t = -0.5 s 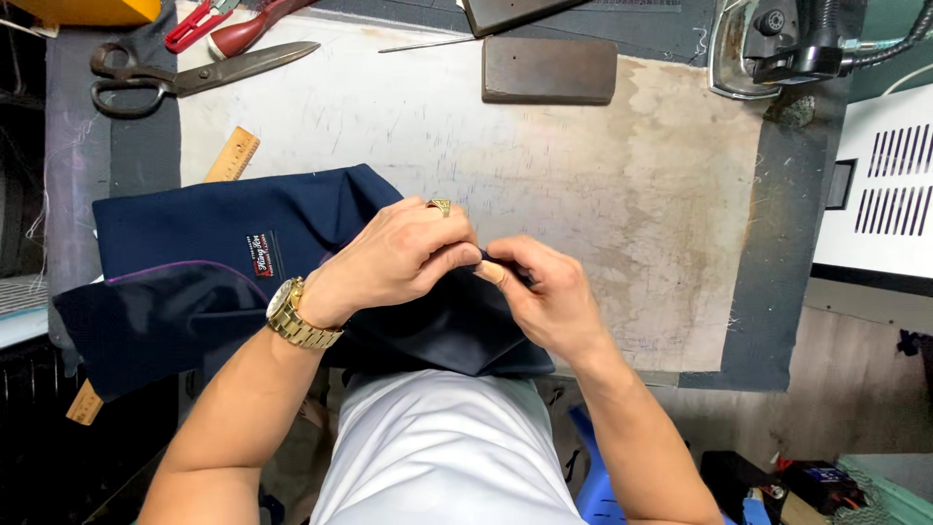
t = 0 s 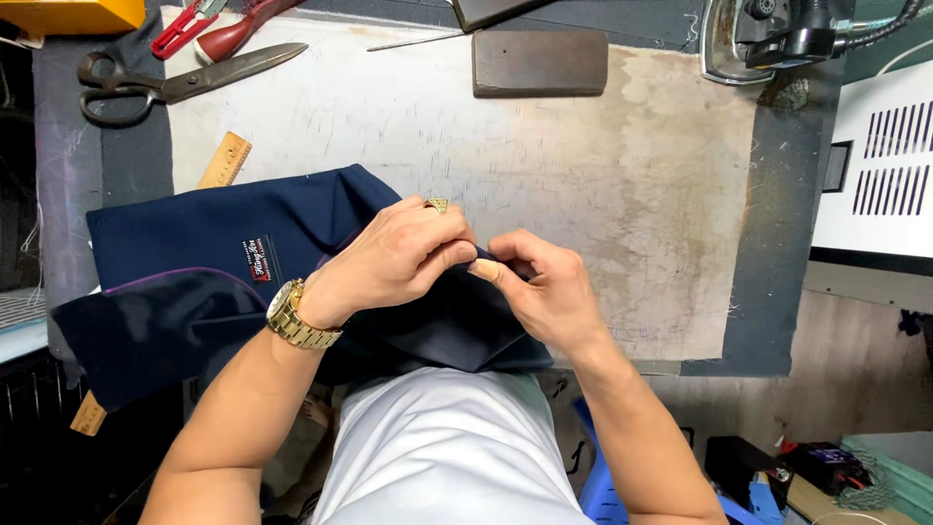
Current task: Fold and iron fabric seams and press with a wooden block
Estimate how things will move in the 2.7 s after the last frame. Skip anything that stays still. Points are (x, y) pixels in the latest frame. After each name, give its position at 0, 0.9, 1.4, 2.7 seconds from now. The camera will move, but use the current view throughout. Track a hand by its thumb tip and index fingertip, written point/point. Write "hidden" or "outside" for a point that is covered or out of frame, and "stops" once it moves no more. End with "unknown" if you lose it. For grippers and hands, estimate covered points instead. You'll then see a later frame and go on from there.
navy jacket panel with lining: (292, 270) (325, 279) (348, 273) (364, 264)
left hand: (478, 249)/(459, 254) (462, 224)/(455, 228) (429, 182)/(446, 193) (449, 286)/(455, 290)
right hand: (480, 267)/(485, 258) (500, 281)/(504, 275) (579, 244)/(572, 227) (533, 260)/(497, 260)

